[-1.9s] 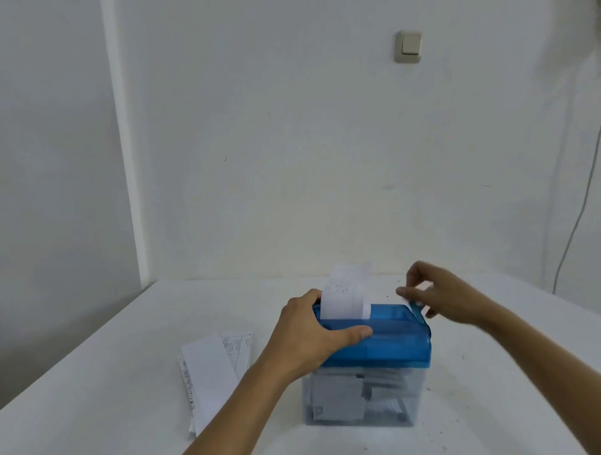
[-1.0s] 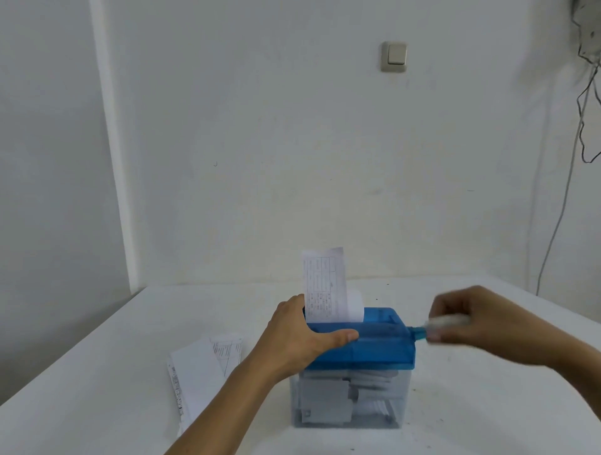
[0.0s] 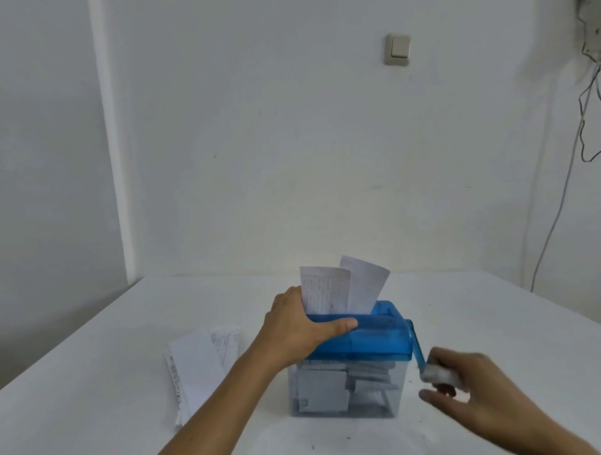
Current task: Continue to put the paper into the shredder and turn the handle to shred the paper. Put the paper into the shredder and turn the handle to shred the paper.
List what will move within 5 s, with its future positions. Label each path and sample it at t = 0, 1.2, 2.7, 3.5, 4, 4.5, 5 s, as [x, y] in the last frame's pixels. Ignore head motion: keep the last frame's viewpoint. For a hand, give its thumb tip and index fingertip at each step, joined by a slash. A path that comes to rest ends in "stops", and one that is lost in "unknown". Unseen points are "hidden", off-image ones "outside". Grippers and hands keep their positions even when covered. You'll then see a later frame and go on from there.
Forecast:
blue shredder crank with white grip: [421, 362] [413, 368] [416, 366] [414, 299] [410, 334] stops
left hand: [357, 319]/[322, 290] [361, 319]/[322, 298] [362, 321]/[334, 296] [363, 323]/[336, 297] [362, 314]/[336, 296] [245, 272]/[248, 266] [159, 366]/[162, 348]
right hand: [417, 389]/[438, 394] [404, 349]/[409, 384] [406, 341]/[412, 374] [401, 281]/[414, 276] [399, 303]/[403, 313] [266, 274]/[272, 265] [182, 379]/[225, 359]

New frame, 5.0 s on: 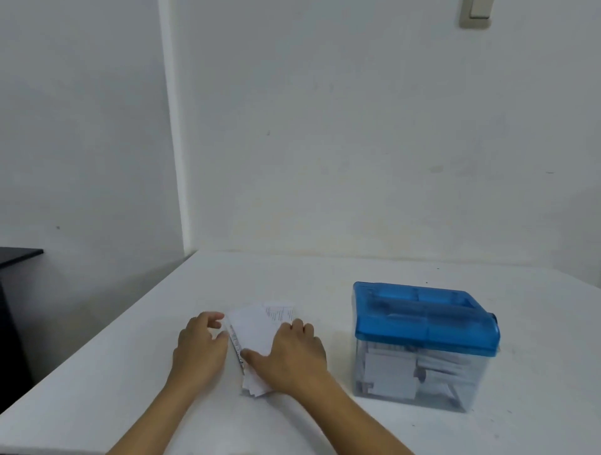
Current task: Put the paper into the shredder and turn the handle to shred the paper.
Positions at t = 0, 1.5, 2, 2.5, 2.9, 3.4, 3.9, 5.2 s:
white paper strip: [255, 333] [266, 317] [281, 312] [280, 282] [323, 265] [406, 263] [410, 274] [404, 283]
left hand: [222, 334]/[223, 318] [252, 329]/[246, 342] [245, 330]/[231, 331] [263, 291]/[261, 310] [303, 236]/[312, 243] [386, 270]/[385, 270] [387, 279]/[383, 280] [384, 281]/[385, 285]
right hand: [245, 348]/[282, 333] [294, 325]/[293, 323] [301, 318]/[299, 317] [294, 297]/[293, 296] [329, 251]/[323, 268] [402, 259]/[411, 274] [410, 273]/[415, 286] [506, 322]/[482, 292]

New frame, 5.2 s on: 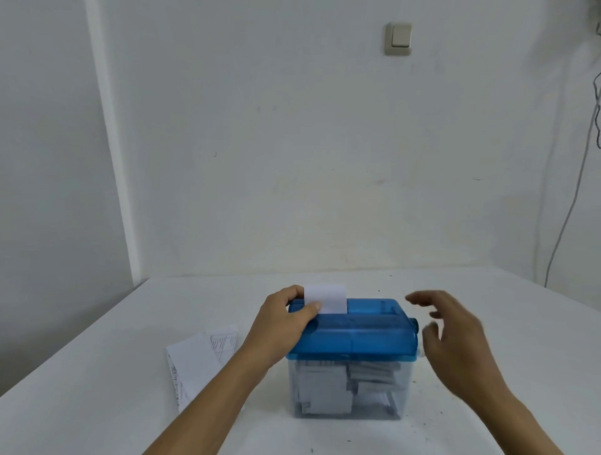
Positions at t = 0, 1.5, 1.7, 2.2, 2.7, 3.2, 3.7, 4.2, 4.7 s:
blue shredder crank with white grip: [418, 342] [407, 304] [418, 326] [426, 357] [407, 307] [422, 361] [432, 313] [411, 318] [427, 357]
white paper strip: [326, 298] [349, 288] stops
left hand: [317, 297]/[318, 300] [346, 313]/[323, 297] [358, 323]/[322, 300] [359, 322]/[320, 299] [363, 328]/[325, 297] [360, 320]/[320, 299] [362, 326]/[319, 293] [360, 324]/[317, 295] [358, 321]/[319, 295]
right hand: [430, 325]/[406, 298] [393, 290]/[403, 290] [396, 324]/[391, 333] [422, 390]/[449, 384] [390, 285]/[398, 292] [416, 344]/[428, 381] [422, 311]/[426, 308] [398, 302]/[398, 318] [425, 389]/[441, 388]

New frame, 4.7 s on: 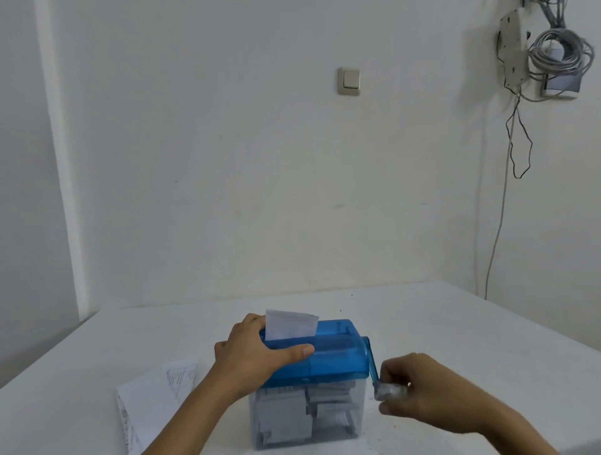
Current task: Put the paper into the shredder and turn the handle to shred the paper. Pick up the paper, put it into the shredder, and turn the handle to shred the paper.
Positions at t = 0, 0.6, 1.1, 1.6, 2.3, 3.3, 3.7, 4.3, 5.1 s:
blue shredder crank with white grip: [375, 373] [375, 327] [365, 344] [375, 372] [362, 329] [369, 332] stops
white paper strip: [150, 403] [150, 403] [150, 403] [150, 403] [150, 403] [144, 405] [160, 405] [167, 414] [163, 415]
left hand: [313, 344]/[278, 320] [315, 352]/[282, 321] [314, 350]/[288, 322] [312, 346]/[290, 322] [311, 344]/[286, 321] [113, 403]/[119, 389] [131, 416]/[130, 404] [147, 399]/[136, 433] [137, 384]/[138, 417]
right hand: [376, 404]/[390, 402] [371, 315]/[372, 311] [355, 335]/[350, 349] [381, 392]/[387, 395] [343, 315]/[352, 313] [139, 417]/[177, 386] [152, 426]/[187, 385] [182, 386]/[192, 376] [179, 382]/[184, 367]

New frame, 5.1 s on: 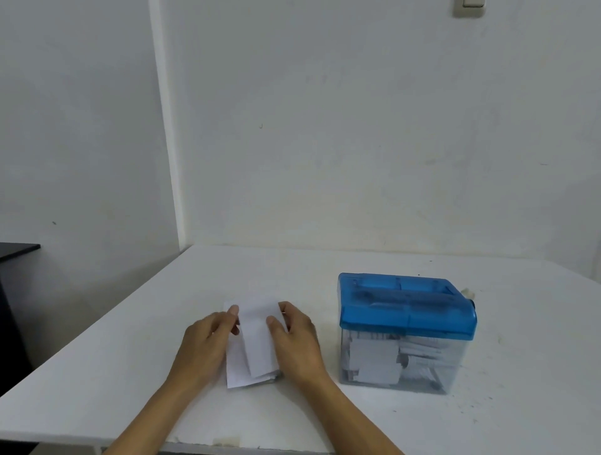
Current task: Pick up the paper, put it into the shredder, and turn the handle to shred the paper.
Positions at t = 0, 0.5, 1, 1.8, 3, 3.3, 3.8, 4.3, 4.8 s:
blue-lidded manual paper shredder: [404, 332] [404, 332] [414, 340] [406, 334] [406, 334] [406, 334] [406, 334] [407, 335] [421, 335]
blue shredder crank with white grip: [469, 296] [469, 296] [469, 296] [469, 296] [469, 296] [469, 296] [469, 296] [474, 314] [499, 323]
white paper strip: [260, 336] [319, 254] [400, 225] [388, 253] [404, 269] stops
left hand: [239, 306]/[239, 334] [303, 231]/[312, 245] [426, 304]/[388, 276] [387, 279]/[375, 264] [381, 275]/[375, 279] [381, 275]/[371, 282] [377, 273]/[371, 279] [382, 276]/[374, 276] [430, 298]/[394, 272]
right hand: [273, 312]/[274, 300] [318, 263]/[318, 235] [393, 250]/[392, 232] [386, 264]/[383, 253] [405, 272]/[409, 280] [413, 266]/[409, 268] [474, 347]/[467, 293] [455, 347]/[451, 313] [511, 354]/[517, 349]

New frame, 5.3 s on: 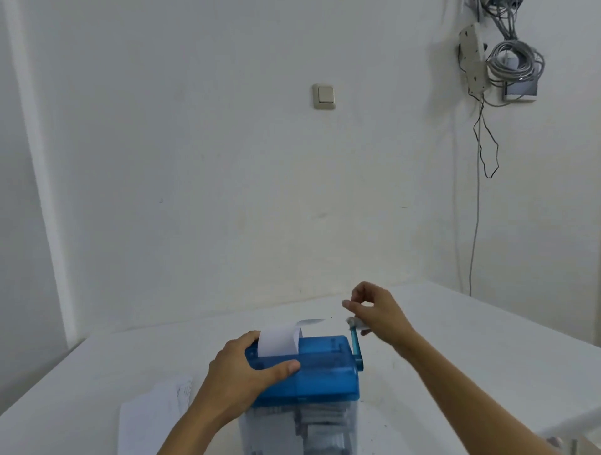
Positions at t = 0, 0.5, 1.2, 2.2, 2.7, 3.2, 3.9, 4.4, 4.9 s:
blue-lidded manual paper shredder: [300, 399] [288, 395] stops
blue shredder crank with white grip: [355, 338] [349, 385] [339, 328] [341, 326] [350, 380] [349, 351] [347, 354] [350, 359] [334, 325]
left hand: [297, 362]/[275, 335] [286, 358]/[258, 342] [287, 358]/[261, 341] [287, 359]/[257, 334] [286, 353]/[255, 337] [286, 356]/[258, 336] [287, 359]/[262, 336] stops
right hand: [343, 301]/[354, 306] [347, 360]/[354, 392] [330, 312]/[335, 309] [334, 312]/[340, 308] [342, 367]/[342, 386] [353, 362]/[357, 364] [333, 343]/[331, 354] [353, 387]/[367, 391] [325, 311]/[330, 311]

